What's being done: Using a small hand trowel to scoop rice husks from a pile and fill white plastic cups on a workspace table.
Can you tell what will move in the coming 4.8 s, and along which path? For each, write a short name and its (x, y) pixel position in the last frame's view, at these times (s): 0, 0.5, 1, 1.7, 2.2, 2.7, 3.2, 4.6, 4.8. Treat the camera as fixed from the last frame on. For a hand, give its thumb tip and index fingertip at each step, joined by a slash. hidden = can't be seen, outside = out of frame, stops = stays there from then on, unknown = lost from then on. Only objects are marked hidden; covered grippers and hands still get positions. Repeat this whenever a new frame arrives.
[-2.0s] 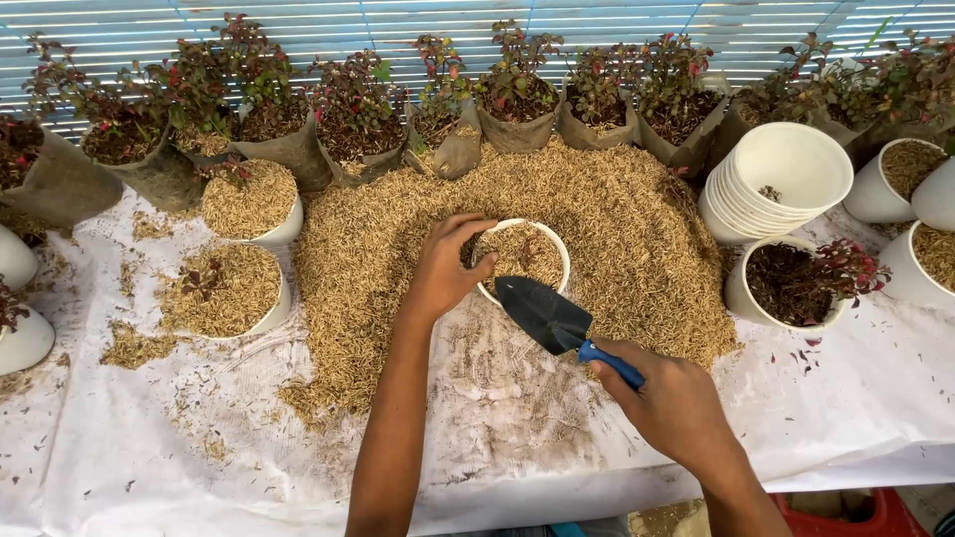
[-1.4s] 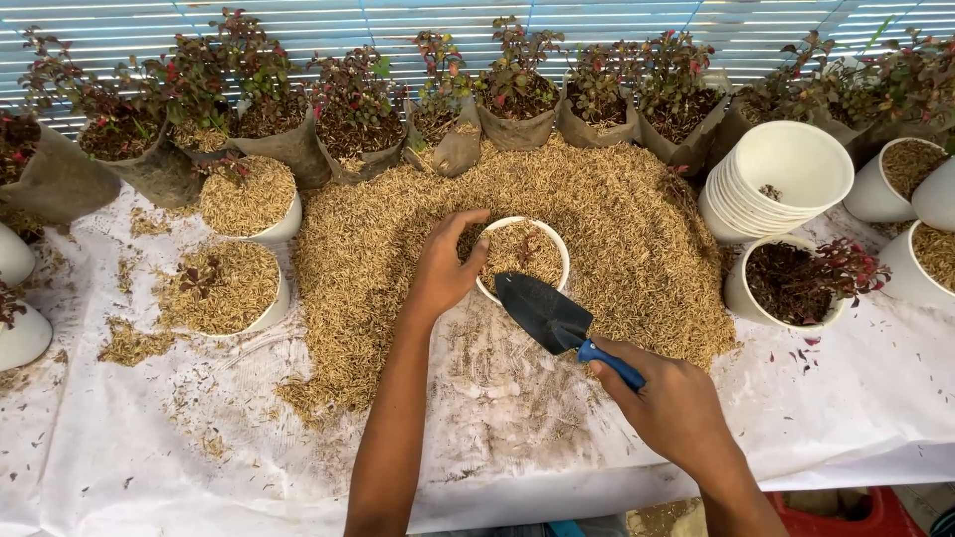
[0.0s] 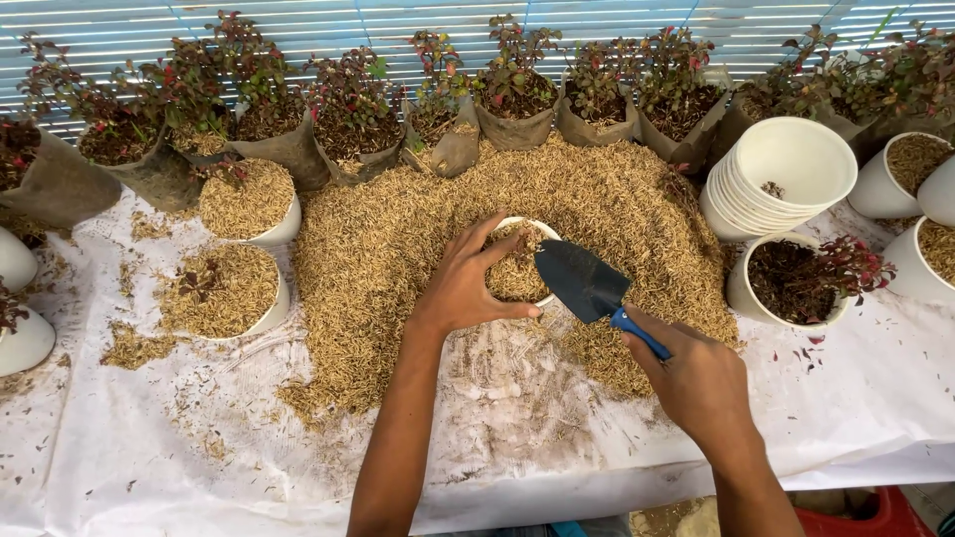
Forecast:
black hand trowel with blue handle: (598, 292) (590, 269) (601, 288) (604, 308) (598, 320) (633, 305) (638, 269) (622, 280) (602, 285)
left hand: (537, 313)/(523, 230) (538, 322)/(516, 218) (539, 320)/(515, 226) (535, 317)/(507, 246) (511, 312)/(509, 282) (513, 315)/(514, 288) (517, 313)/(515, 305) (501, 305)/(501, 304) (499, 305)/(500, 303)
right hand: (627, 342)/(630, 309) (623, 311)/(620, 286) (638, 336)/(635, 312) (636, 356)/(635, 317) (638, 366)/(636, 331) (673, 343)/(666, 333) (623, 338)/(616, 319) (536, 278)/(548, 286) (521, 280)/(536, 285)

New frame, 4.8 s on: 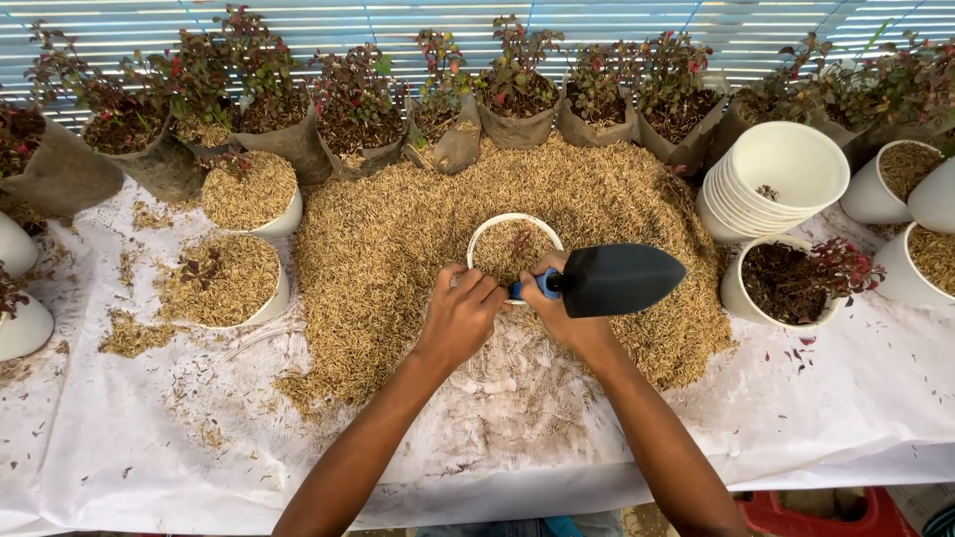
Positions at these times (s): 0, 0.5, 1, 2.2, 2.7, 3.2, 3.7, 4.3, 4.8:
black hand trowel with blue handle: (600, 282) (614, 274) (616, 277) (630, 274) (616, 273) (609, 266) (610, 276) (622, 277) (611, 267)
right hand: (520, 276)/(535, 282) (528, 271)/(541, 276) (529, 277)/(541, 279) (544, 267)/(555, 270) (536, 260)/(551, 284) (535, 260)/(545, 269) (531, 268)/(540, 277) (539, 263)/(550, 266) (540, 269)/(547, 270)

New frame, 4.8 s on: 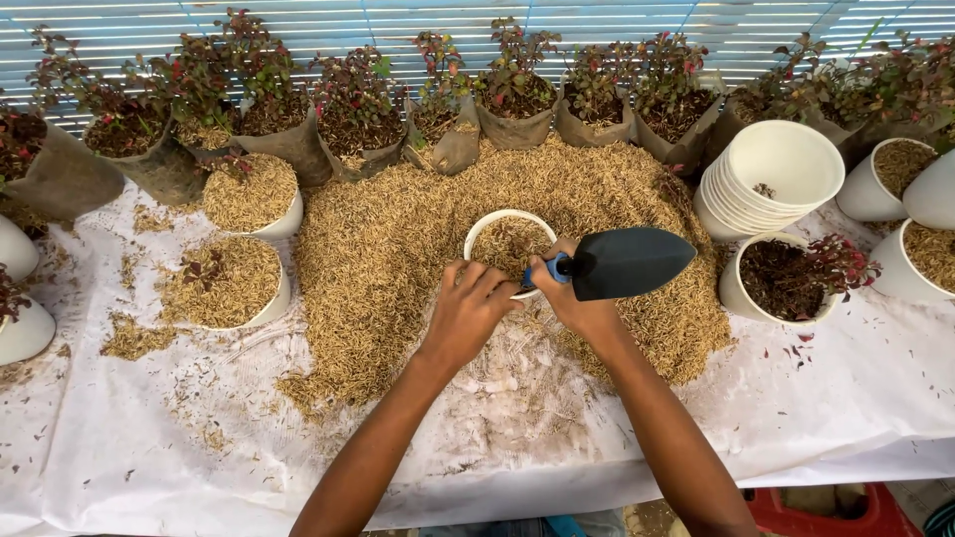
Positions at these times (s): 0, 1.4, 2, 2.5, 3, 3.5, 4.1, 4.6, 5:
black hand trowel with blue handle: (610, 265) (610, 265) (616, 273) (615, 277) (617, 275) (618, 266) (646, 266) (629, 278) (623, 266)
right hand: (539, 268)/(547, 269) (533, 258)/(546, 267) (542, 261)/(553, 266) (537, 266)/(545, 277) (540, 261)/(553, 269) (540, 264)/(554, 265) (557, 258)/(568, 262) (545, 270)/(557, 274) (546, 261)/(555, 267)

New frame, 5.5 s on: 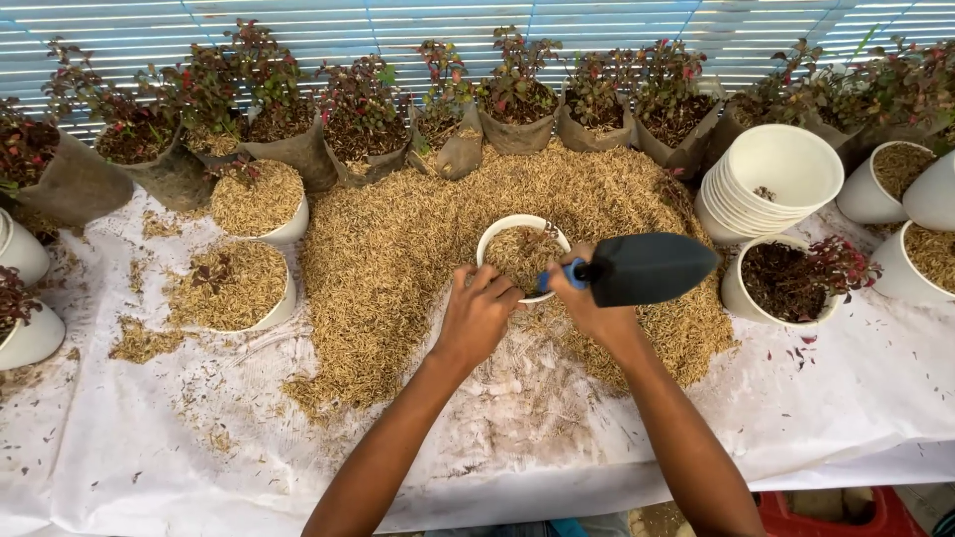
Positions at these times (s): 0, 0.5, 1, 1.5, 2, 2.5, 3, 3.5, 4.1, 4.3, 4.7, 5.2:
black hand trowel with blue handle: (625, 272) (651, 261) (629, 265) (639, 257) (652, 242) (642, 232) (645, 241) (639, 250) (630, 261) (656, 241) (628, 227) (642, 240)
left hand: (512, 304)/(518, 301) (508, 302)/(513, 303) (509, 303)/(512, 303) (511, 302)/(514, 303) (563, 306)/(516, 215) (561, 305)/(516, 223) (562, 306)/(514, 221) (561, 306)/(515, 222) stops
right hand: (551, 264)/(558, 274) (568, 245)/(577, 251) (546, 263)/(558, 264) (562, 238)/(570, 241) (570, 227)/(577, 234) (562, 234)/(572, 238) (562, 241)/(572, 250) (561, 253)/(572, 258) (549, 266)/(560, 274) (570, 221)/(581, 224) (547, 220)/(557, 219) (565, 232)/(573, 235)

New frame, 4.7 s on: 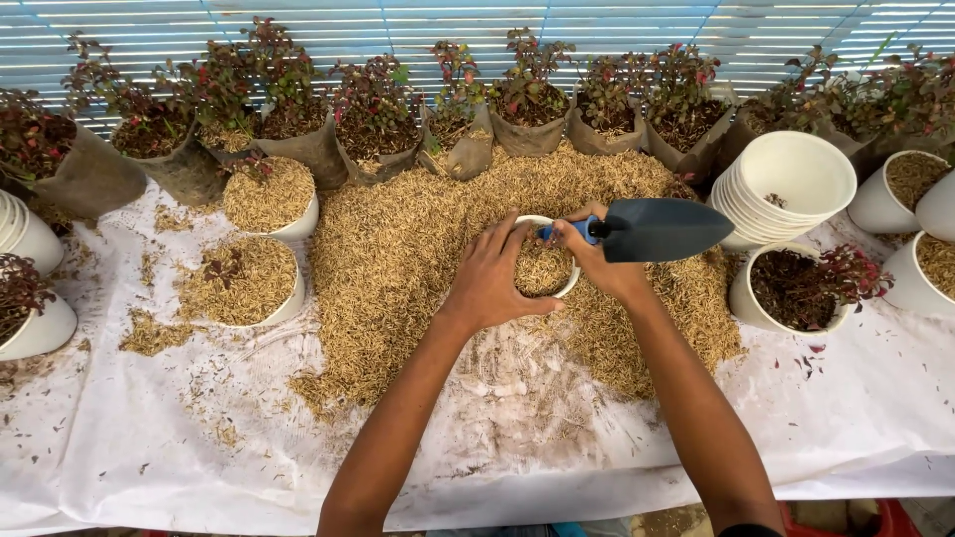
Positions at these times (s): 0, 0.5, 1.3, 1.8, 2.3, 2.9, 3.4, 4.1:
black hand trowel with blue handle: (637, 231) (651, 245) (647, 279) (615, 323) (561, 334) (562, 258) (595, 243) (587, 245)
white plastic cup with husks and seedling: (536, 260) (536, 260) (536, 260) (510, 247) (494, 236) (501, 254) (523, 260) (523, 259)
left hand: (568, 308)/(528, 225) (563, 309)/(531, 225) (563, 316)/(530, 218) (530, 289)/(485, 204) (519, 276)/(459, 195) (520, 299)/(474, 210) (541, 308)/(505, 215) (549, 309)/(510, 204)
right hand: (557, 222)/(566, 222) (574, 235)/(582, 238) (613, 298)/(625, 328) (627, 375)/(629, 367) (580, 373)/(586, 365) (566, 287)/(577, 273) (615, 281)/(626, 257) (604, 286)/(613, 260)

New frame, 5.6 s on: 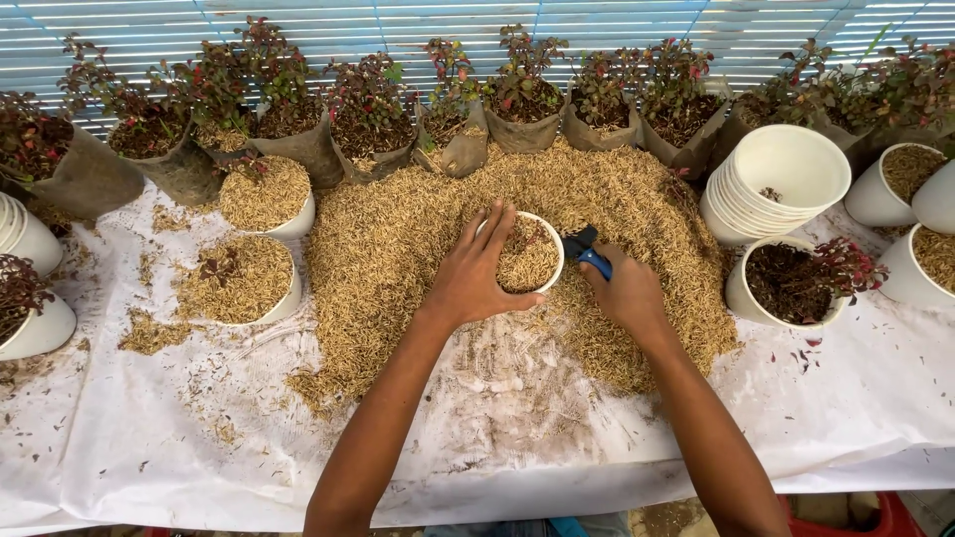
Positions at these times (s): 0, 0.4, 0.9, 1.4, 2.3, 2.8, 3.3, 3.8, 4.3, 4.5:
black hand trowel with blue handle: (577, 245) (579, 226) (573, 231) (565, 235) (572, 259) (578, 264) (614, 277) (582, 254) (582, 233) (599, 233)
left hand: (547, 305)/(511, 205) (543, 302)/(500, 194) (546, 302)/(499, 195) (547, 304)/(499, 196) (547, 302)/(505, 201) (547, 303)/(514, 209) (533, 318)/(498, 212) (494, 291)/(491, 285) (520, 300)/(513, 296) (526, 299)/(514, 275)
right hand: (579, 271)/(590, 255) (606, 262)/(608, 230) (604, 267)/(603, 245) (605, 271)/(600, 251) (608, 297)/(608, 281) (603, 307)/(606, 293) (634, 315)/(639, 299) (590, 282)/(596, 265) (600, 271)/(605, 247) (624, 274)/(630, 246)

